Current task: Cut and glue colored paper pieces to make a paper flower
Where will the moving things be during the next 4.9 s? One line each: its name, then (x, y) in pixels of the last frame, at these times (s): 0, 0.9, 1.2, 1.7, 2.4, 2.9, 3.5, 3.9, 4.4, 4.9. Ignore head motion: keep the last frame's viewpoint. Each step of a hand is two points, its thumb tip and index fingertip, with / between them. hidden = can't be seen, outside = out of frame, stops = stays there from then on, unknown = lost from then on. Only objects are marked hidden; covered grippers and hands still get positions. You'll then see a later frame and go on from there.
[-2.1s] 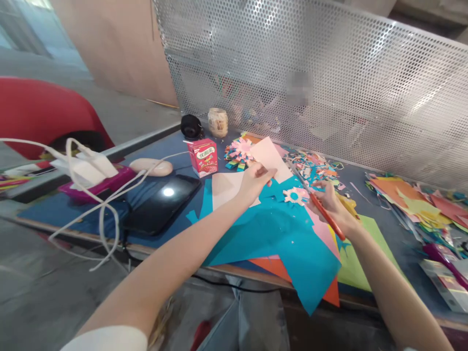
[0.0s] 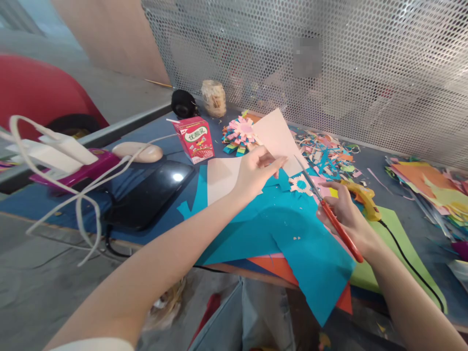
pale pink paper piece: (279, 141) (282, 146) (283, 148) (288, 152) (293, 156) (296, 162) (300, 169) (302, 174) stops
left hand: (290, 158)/(279, 162) (297, 163)/(279, 171) (294, 165)/(284, 172) (300, 171)/(286, 175) (307, 176)/(291, 178) (294, 163)/(287, 176) (299, 169)/(292, 180) (305, 174)/(292, 186) (312, 182)/(293, 194) (313, 188)/(292, 197)
right hand: (313, 211)/(318, 187) (313, 209)/(316, 187) (310, 211)/(316, 187) (313, 208)/(315, 184) (311, 207)/(315, 182) (311, 209)/(317, 183) (310, 208)/(322, 180) stops

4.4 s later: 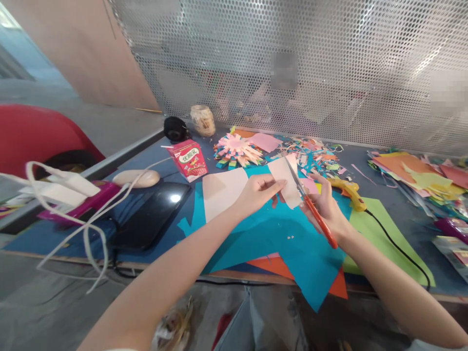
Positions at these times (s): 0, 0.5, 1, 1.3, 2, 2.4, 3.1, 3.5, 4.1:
pale pink paper piece: (285, 179) (285, 180) (253, 154) (253, 152) (261, 156) (261, 155) (263, 157) stops
left hand: (292, 183)/(279, 196) (294, 188)/(280, 198) (254, 152)/(253, 169) (256, 154)/(256, 163) (263, 159)/(261, 169) (263, 160)/(262, 170) (267, 162)/(262, 173) (273, 163)/(264, 176) (275, 165)/(266, 177)
right hand: (296, 205)/(307, 176) (298, 202)/(305, 178) (299, 204)/(304, 181) (295, 210)/(300, 182) stops

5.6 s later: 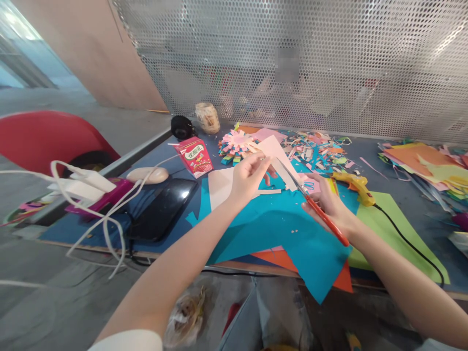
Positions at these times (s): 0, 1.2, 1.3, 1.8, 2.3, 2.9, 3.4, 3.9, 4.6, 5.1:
orange-handled scissors: (311, 202) (310, 200) (310, 200) (310, 201) (308, 202) (316, 193) (306, 194) (307, 192) (312, 189) (311, 190)
pale pink paper piece: (278, 159) (283, 167) (284, 167) (291, 176) (293, 189) (235, 190) (250, 189) hidden hidden hidden
left hand: (276, 158)/(273, 164) (282, 164)/(271, 172) (283, 164)/(272, 172) (289, 172)/(276, 178) (294, 177)/(279, 183) (241, 175)/(241, 175) (267, 181)/(261, 179) unknown
right hand: (297, 205)/(303, 176) (299, 205)/(304, 176) (298, 205)/(304, 176) (300, 207)/(306, 174) (297, 204)/(304, 175) (305, 191)/(312, 168) (298, 195)/(308, 171) (300, 192)/(310, 169) (304, 189)/(313, 168) (303, 190)/(312, 169)

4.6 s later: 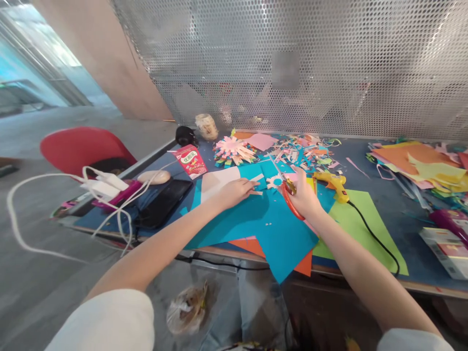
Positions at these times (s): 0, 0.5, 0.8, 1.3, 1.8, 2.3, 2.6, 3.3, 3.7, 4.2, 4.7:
pale pink paper piece: hidden hidden hidden hidden (267, 188) (271, 178) (267, 182) (242, 155) stops
left hand: (252, 191)/(257, 187) (255, 195)/(262, 187) (262, 206)/(265, 184) (259, 189)/(258, 171) (262, 163)/(261, 155) (254, 159)/(261, 160) (259, 164)/(262, 164) (247, 160)/(246, 162) (244, 158)/(244, 159) (249, 162)/(246, 163) (249, 161)/(247, 164)
right hand: (277, 186)/(290, 168) (276, 187)/(290, 169) (275, 189)/(288, 170) (275, 188)/(286, 169) (269, 195)/(277, 175) (273, 189)/(286, 176) (271, 191)/(284, 177) (275, 192)/(289, 169) (272, 197)/(285, 172) (272, 198)/(283, 173) (271, 197)/(281, 174)

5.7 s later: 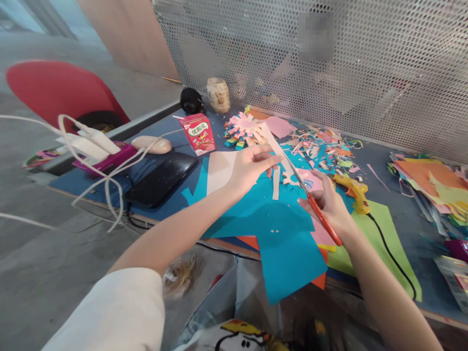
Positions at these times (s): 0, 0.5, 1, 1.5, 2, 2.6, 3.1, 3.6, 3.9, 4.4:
pale pink paper piece: (275, 147) (277, 150) (279, 151) (282, 156) (286, 159) (289, 161) (291, 164) (293, 165) (293, 166) (297, 171)
left hand: (283, 157)/(277, 154) (285, 159)/(279, 157) (289, 163)/(279, 155) (289, 166)/(283, 158) (295, 170)/(289, 158) (298, 173)/(290, 157) (301, 178)/(292, 161) (299, 180)/(293, 164) (302, 181)/(294, 164) (305, 187)/(296, 169)

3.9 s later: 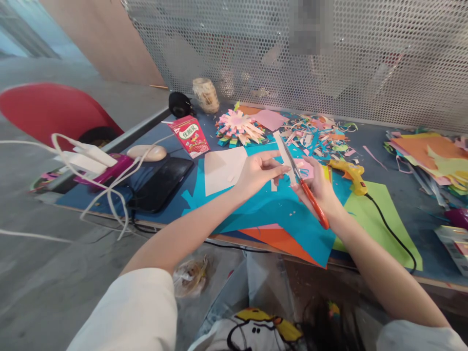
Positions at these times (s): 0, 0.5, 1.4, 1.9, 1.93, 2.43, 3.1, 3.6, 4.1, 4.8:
orange-handled scissors: (303, 185) (305, 184) (314, 178) (307, 181) (307, 181) (307, 184) (305, 185) (305, 186) (307, 184) (334, 167)
pale pink paper piece: (284, 155) (288, 159) (269, 145) (260, 135) (260, 135) (271, 138) (285, 146) (284, 148) hidden hidden
left hand: (293, 168)/(286, 154) (297, 174)/(288, 158) (275, 149)/(273, 151) (271, 149)/(268, 146) (270, 148)/(268, 145) (267, 146)/(268, 150) (275, 153)/(276, 160) (275, 156)/(276, 162) unknown
right hand: (287, 186)/(301, 159) (287, 185)/(302, 158) (297, 175)/(313, 153) (293, 183)/(307, 156) (292, 183)/(307, 156) (290, 185)/(307, 157) (288, 187)/(305, 159) (288, 187)/(303, 159) (291, 183)/(306, 159) (320, 163)/(327, 146)

